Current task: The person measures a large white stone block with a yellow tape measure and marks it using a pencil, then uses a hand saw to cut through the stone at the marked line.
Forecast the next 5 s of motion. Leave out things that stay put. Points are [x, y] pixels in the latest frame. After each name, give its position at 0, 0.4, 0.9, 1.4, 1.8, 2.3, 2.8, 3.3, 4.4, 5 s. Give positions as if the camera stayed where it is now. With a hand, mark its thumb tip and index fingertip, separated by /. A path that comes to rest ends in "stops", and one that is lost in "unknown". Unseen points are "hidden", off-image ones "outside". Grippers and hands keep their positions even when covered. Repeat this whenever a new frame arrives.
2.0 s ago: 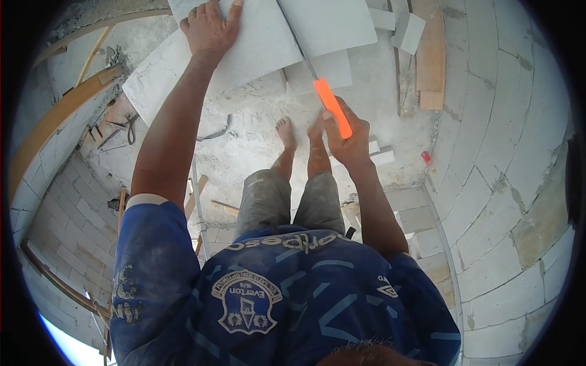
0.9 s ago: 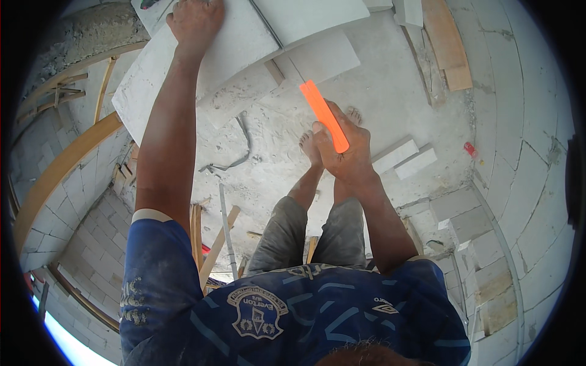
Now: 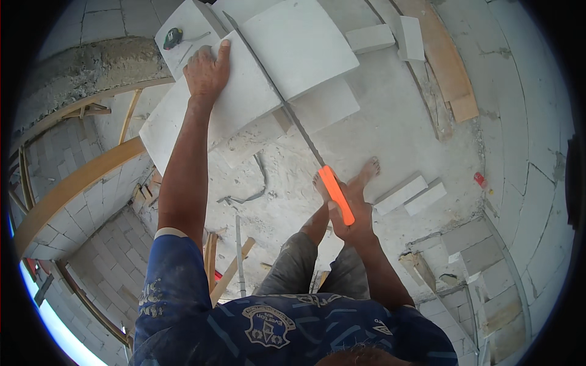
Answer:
hand saw with orange handle: [320, 160] [331, 187] [325, 169] [317, 150] [331, 172] [311, 174] [288, 117] [283, 90] [332, 177] [306, 115]
left hand: [228, 41]/[212, 54] [217, 57]/[219, 46] [217, 55]/[217, 48] [227, 39]/[211, 47] [225, 37]/[208, 45] [224, 49]/[207, 51] [231, 49]/[215, 54] stops
right hand: [334, 196]/[335, 171] [341, 219]/[346, 197] [339, 202]/[340, 180] [339, 204]/[342, 183] [344, 215]/[348, 193] [324, 220]/[328, 189] [299, 154]/[307, 131] [298, 132]/[301, 114] [342, 206]/[345, 178] [328, 161]/[329, 138]

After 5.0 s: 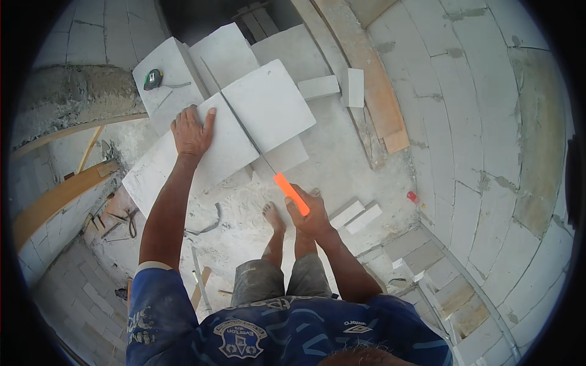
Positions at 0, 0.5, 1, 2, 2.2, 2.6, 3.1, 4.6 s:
hand saw with orange handle: [276, 173] [270, 161] [275, 176] [288, 177] [290, 180] [278, 170] [278, 186] [290, 204]
left hand: [214, 108]/[195, 105] [215, 106]/[194, 106] [211, 109]/[191, 108] [204, 104]/[182, 99] [205, 104]/[184, 98] [206, 114]/[183, 110] [214, 127]/[190, 116] [209, 128]/[185, 122]
right hand: [293, 206]/[292, 189] [283, 187]/[282, 173] [288, 205]/[288, 188] [298, 206]/[301, 188] [302, 212]/[303, 191] [290, 196]/[292, 180] [289, 216]/[292, 196] [304, 231]/[304, 209]

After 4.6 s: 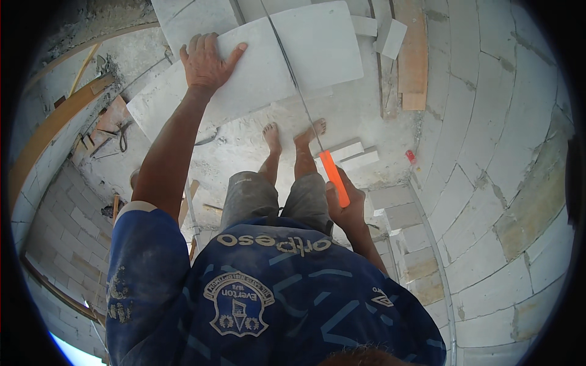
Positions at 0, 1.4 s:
hand saw with orange handle: [321, 148] [311, 107]
right hand: [330, 178]/[334, 157] [318, 140]/[320, 120]

